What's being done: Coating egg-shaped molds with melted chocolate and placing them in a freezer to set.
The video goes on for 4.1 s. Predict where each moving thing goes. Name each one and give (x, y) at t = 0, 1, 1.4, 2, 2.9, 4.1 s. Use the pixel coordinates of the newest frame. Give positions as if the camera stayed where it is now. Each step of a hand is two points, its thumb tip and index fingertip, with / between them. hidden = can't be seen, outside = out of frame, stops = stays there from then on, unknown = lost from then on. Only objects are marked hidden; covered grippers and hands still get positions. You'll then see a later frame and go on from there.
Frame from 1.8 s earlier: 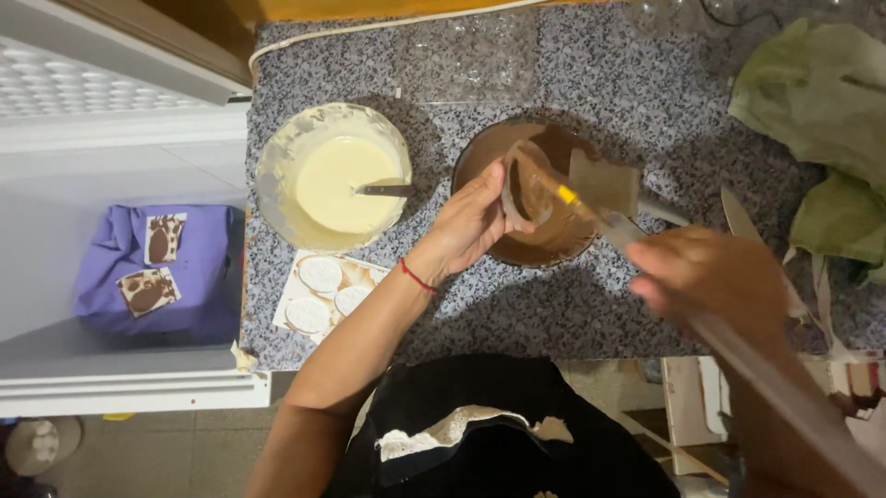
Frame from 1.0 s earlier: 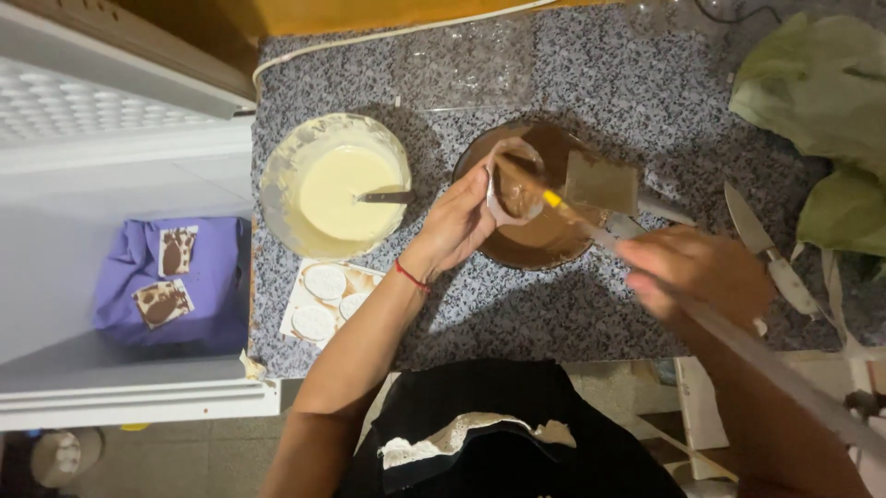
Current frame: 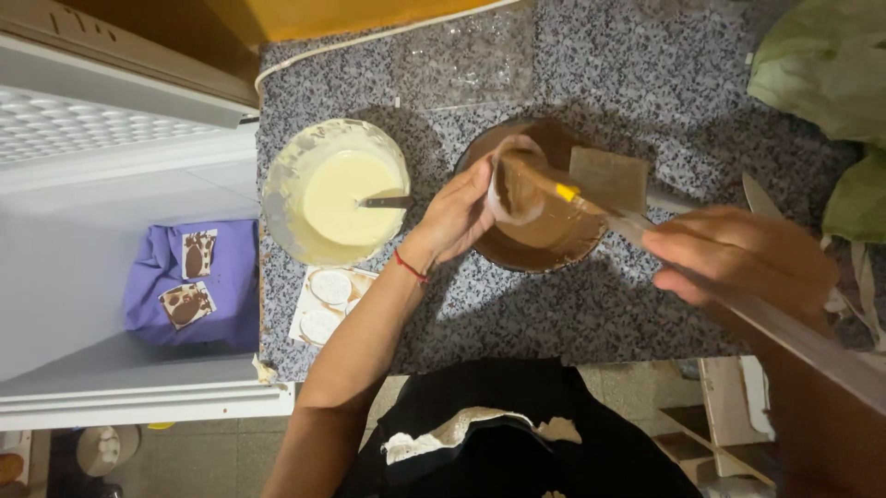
clear single egg mold coated with chocolate: (516, 180) (511, 174) (522, 197) (508, 157) (524, 178) (520, 198)
yellow spatula with long clear handle: (671, 249) (643, 277) (665, 240) (588, 286) stops
wide metal scraper: (611, 180) (611, 180) (611, 180) (611, 180) (581, 192) (539, 188)
left hand: (487, 165)/(514, 148) (481, 162)/(515, 146) (505, 194)/(540, 158) (475, 140)/(521, 142) (497, 153)/(536, 164) (473, 170)/(534, 178)
right hand: (678, 285)/(661, 260) (614, 277)/(611, 248) (649, 263)/(632, 239) (673, 218)/(678, 171) (647, 195)/(662, 208) (594, 196)/(615, 222)

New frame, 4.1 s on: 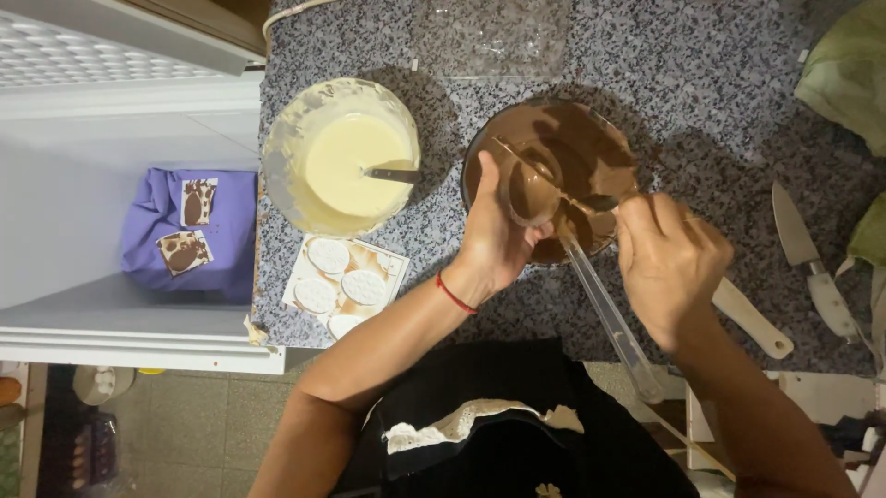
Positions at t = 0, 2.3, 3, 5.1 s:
clear single egg mold coated with chocolate: (532, 188) (384, 279) (160, 307) (311, 228)
wide metal scraper: (554, 180) (644, 164) stops
left hand: (485, 153)/(550, 168) (229, 356)/(272, 324) outside (84, 350)/(119, 340)
right hand: (612, 195)/(630, 224) (578, 288)/(572, 283) outside (213, 254)/(215, 256)

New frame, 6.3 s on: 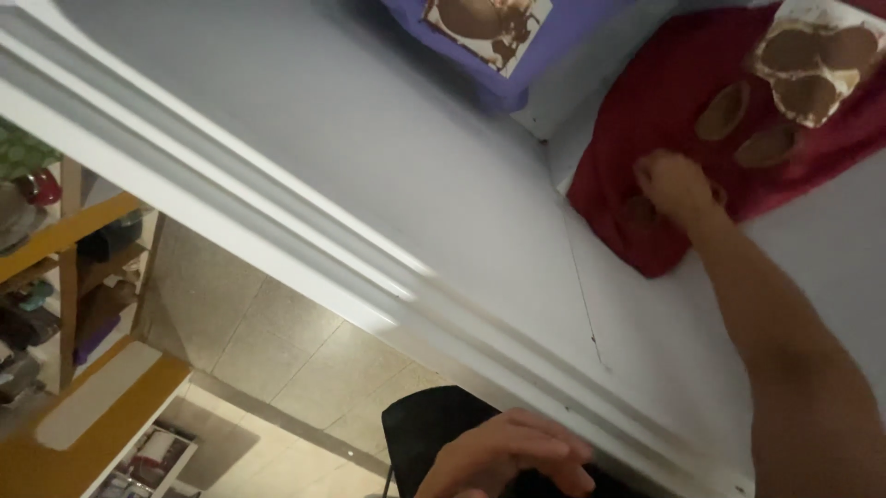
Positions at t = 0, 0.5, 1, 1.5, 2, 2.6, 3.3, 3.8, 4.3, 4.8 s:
clear single egg mold coated with chocolate: (641, 210) (657, 210) outside outside outside outside outside outside outside outside
left hand: (477, 485)/(560, 446) outside outside outside outside outside outside outside outside outside
right hand: (642, 170)/(650, 185) (668, 201)/(662, 206) outside outside outside outside outside outside outside outside

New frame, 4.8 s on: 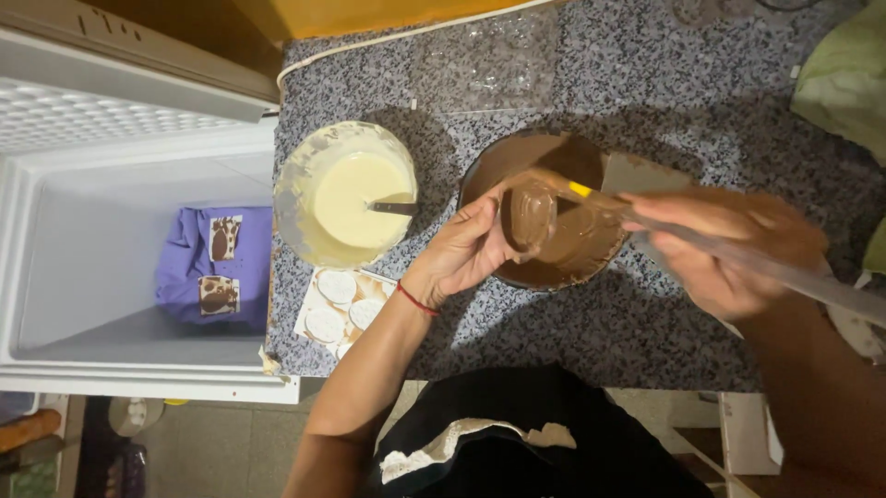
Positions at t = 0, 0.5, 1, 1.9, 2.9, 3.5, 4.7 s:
clear single egg mold coated with chocolate: (527, 216) (519, 195) (519, 191) (519, 204) (518, 194) hidden (523, 227)
yellow spatula with long clear handle: (692, 238) (680, 291) (708, 267) (681, 289) (602, 304) stops
wide metal scraper: (647, 180) (647, 180) (647, 180) (647, 180) (647, 180) (555, 215) (588, 163)
left hand: (493, 207)/(534, 176) (493, 194)/(517, 162) (492, 193)/(518, 162) (489, 193)/(519, 174) (486, 176)/(529, 175) (504, 179)/(543, 200) (500, 209)/(536, 205)
right hand: (689, 244)/(655, 211) (645, 287)/(644, 260) (688, 261)/(661, 270) (652, 276)/(640, 252) (685, 236)/(689, 200) (621, 251)/(646, 255) (637, 195)/(663, 202)

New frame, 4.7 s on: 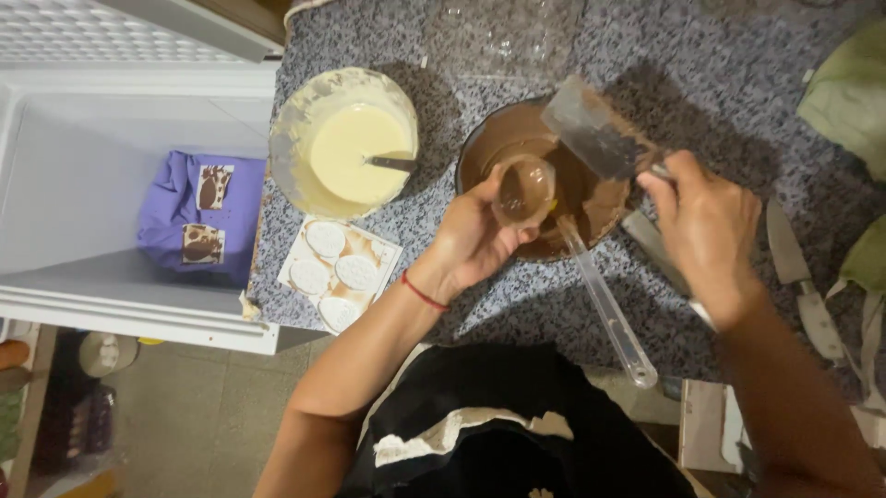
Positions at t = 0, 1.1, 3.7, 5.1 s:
clear single egg mold coated with chocolate: (523, 190) (346, 322) hidden hidden
yellow spatula with long clear handle: (592, 277) (592, 277) hidden (619, 147)
white four-cavity egg mold tray: (339, 271) (339, 271) (339, 271) (301, 309)
left hand: (503, 168)/(540, 168) (306, 309)/(351, 297) (139, 415)/(171, 389) (279, 345)/(266, 327)

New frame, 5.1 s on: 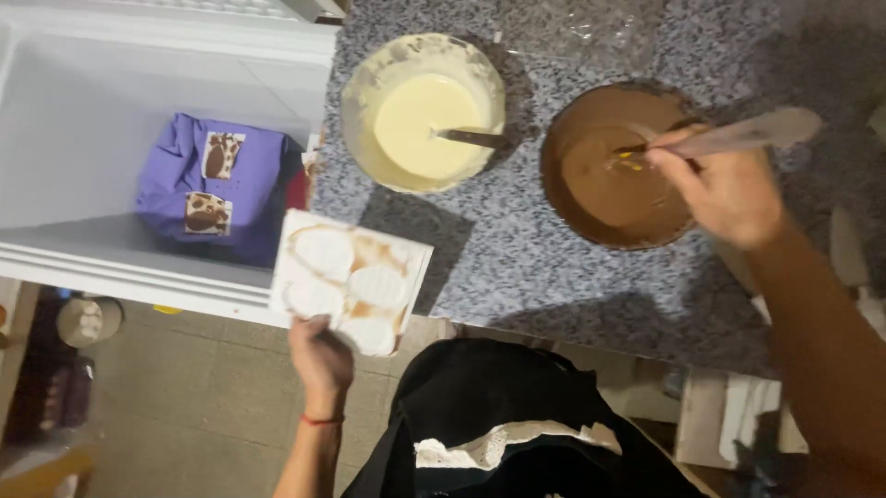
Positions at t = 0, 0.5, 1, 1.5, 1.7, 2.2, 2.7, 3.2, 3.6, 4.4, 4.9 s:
yellow spatula with long clear handle: (706, 141) (739, 129) (798, 196) (750, 282) (756, 265) (732, 162) (772, 209) (753, 249) (747, 235) (714, 165) (760, 220)
white four-cavity egg mold tray: (349, 282) (607, 290) (600, 264) (579, 273) (565, 281) (534, 322) (563, 307) (580, 282) (585, 270) (569, 318) (577, 312)
left hand: (328, 317)/(314, 297) (440, 295)/(458, 267) (516, 260)/(539, 251) (527, 252)/(559, 240) (518, 255)/(537, 232) (460, 285)/(493, 274) (505, 249)/(543, 245) (529, 232)/(566, 231) (532, 226)/(568, 227) (493, 259)/(526, 253) (514, 245)/(547, 246)
right hand: (661, 152)/(655, 153) (684, 153)/(671, 167) (874, 200)/(818, 216) (746, 268)/(733, 307) (800, 264)/(756, 246) (667, 172)/(654, 185) (838, 213)/(779, 236) (812, 253)/(766, 257) (809, 231)/(766, 236) (687, 162)/(679, 193) (848, 228)/(780, 220)

